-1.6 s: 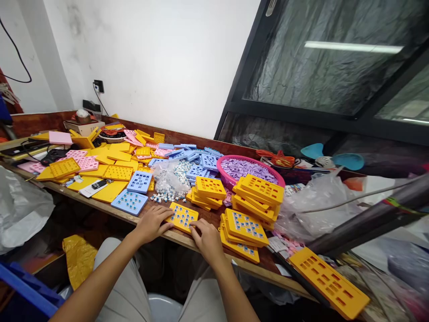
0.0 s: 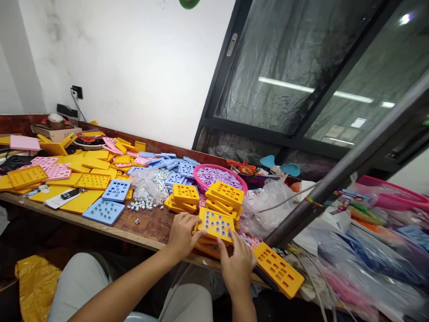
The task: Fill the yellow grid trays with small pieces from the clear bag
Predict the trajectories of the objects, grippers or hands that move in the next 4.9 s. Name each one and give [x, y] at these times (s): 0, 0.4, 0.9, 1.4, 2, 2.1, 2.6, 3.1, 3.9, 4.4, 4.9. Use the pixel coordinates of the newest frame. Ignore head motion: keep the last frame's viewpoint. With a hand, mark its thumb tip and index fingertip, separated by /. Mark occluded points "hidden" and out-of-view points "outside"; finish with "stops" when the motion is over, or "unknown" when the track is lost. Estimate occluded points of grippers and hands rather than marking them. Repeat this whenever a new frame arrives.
yellow grid tray: [186, 192] [186, 192] [167, 219] [158, 223] stops
left hand: [203, 230]/[202, 222] [180, 201]/[184, 193] [152, 222]/[161, 219] [138, 218]/[141, 212] [136, 216]/[139, 213] [136, 216]/[139, 215] [155, 212]/[157, 213] [148, 211]/[148, 211] [148, 211]/[146, 211] [146, 211]/[147, 213] [151, 225]/[154, 213]
right hand: [219, 238]/[227, 228] [230, 243]/[241, 234] [203, 266]/[203, 261] [156, 234]/[159, 224] [151, 206]/[150, 206] [152, 207]/[151, 207] [159, 201]/[157, 203] [150, 212]/[149, 212] [151, 211]/[149, 212] [149, 216]/[148, 218] [153, 203]/[151, 203]

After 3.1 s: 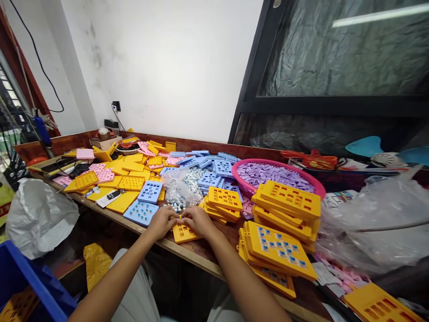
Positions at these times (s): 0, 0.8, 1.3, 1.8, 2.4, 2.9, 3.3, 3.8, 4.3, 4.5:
left hand: [179, 218]/[180, 218] [179, 218]/[178, 218] [178, 218]/[178, 219] [183, 235]/[185, 220] [180, 210]/[184, 210] [182, 206]/[183, 206] [185, 221]/[185, 225] [184, 225]/[187, 226] [185, 226]/[186, 229] [184, 226]/[185, 230]
right hand: [182, 219]/[181, 219] [182, 218]/[180, 219] [181, 224]/[180, 226] [184, 209]/[183, 208] [189, 208]/[188, 206] [194, 222]/[195, 220] [196, 225]/[193, 224] [196, 223]/[193, 224] [196, 224]/[195, 226] [195, 230]/[193, 225]

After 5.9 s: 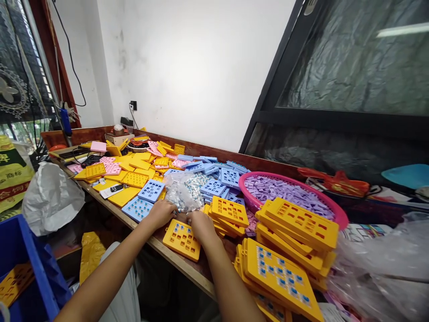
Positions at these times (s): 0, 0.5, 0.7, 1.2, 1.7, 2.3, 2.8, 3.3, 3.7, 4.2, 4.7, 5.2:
left hand: [174, 213]/[177, 213] [173, 218]/[178, 215] [175, 228]/[178, 224] [174, 232]/[174, 229] [176, 236]/[179, 234] [177, 234]/[178, 235] [175, 234]/[177, 237] [174, 244]/[181, 238] [164, 220]/[171, 214] [166, 219]/[171, 214] [171, 228]/[176, 226] [171, 229]/[178, 227]
right hand: [192, 220]/[188, 222] [185, 215]/[185, 214] [184, 214]/[181, 206] [191, 231]/[192, 229] [186, 237]/[189, 237] [188, 239]/[187, 237] [179, 243]/[185, 244] [185, 213]/[185, 215] [189, 215]/[187, 216] [189, 230]/[187, 232] [187, 236]/[186, 238] [185, 244]/[184, 242]

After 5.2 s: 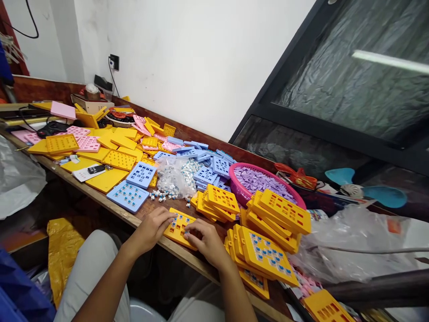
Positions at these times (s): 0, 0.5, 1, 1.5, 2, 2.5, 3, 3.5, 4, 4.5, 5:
left hand: [173, 220]/[179, 217] [174, 226]/[183, 222] [176, 230]/[178, 230] [174, 227]/[175, 231] [179, 245]/[179, 235] [168, 224]/[171, 224] [161, 208]/[166, 205] [160, 208]/[166, 208] [174, 219]/[181, 218] [181, 227]/[181, 230] [179, 226]/[180, 230]
right hand: [186, 233]/[184, 232] [189, 223]/[184, 218] [181, 226]/[181, 225] [182, 225]/[183, 228] [183, 234]/[180, 231] [179, 237]/[179, 242] [175, 212]/[174, 212] [168, 201]/[165, 199] [195, 227]/[194, 223] [195, 230]/[190, 228] [194, 231]/[191, 230]

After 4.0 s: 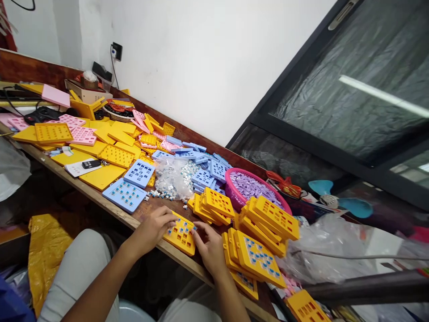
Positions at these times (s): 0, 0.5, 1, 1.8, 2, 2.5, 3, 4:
left hand: [174, 221]/[181, 220] [180, 228]/[179, 232] [178, 228]/[178, 231] [178, 240]/[181, 234] [179, 240]/[179, 235] [151, 205]/[158, 196] [155, 207]/[160, 199] [168, 218]/[170, 211]
right hand: [194, 229]/[192, 225] [193, 232]/[188, 229] [192, 233]/[188, 232] [184, 225]/[181, 220] [164, 204]/[159, 199] [160, 197]/[160, 197] [183, 236]/[183, 237] [183, 240]/[182, 233]

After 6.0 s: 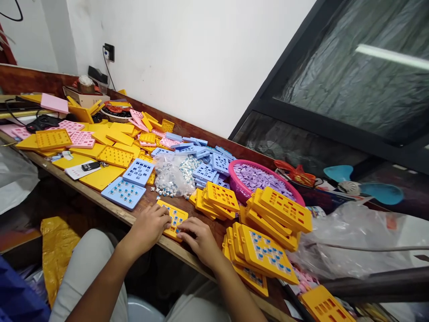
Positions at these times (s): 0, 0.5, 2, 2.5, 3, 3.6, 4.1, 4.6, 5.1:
yellow grid tray: [171, 220] [171, 220] [171, 220] [171, 220] [171, 220] [176, 223] [182, 219] [192, 226] [234, 237]
left hand: [171, 222]/[172, 225] [171, 235]/[177, 232] [180, 228]/[185, 229] [180, 230]/[185, 231] [182, 237]/[183, 238] [170, 233]/[171, 211] [175, 231]/[175, 218] [178, 230]/[180, 222] [209, 276]/[218, 254]
right hand: [179, 233]/[175, 230] [182, 233]/[177, 231] [183, 230]/[185, 232] [185, 234]/[184, 234] [187, 235]/[185, 238] [182, 245]/[181, 237] [187, 242]/[189, 223] [187, 242]/[199, 222] [228, 256]/[238, 239]

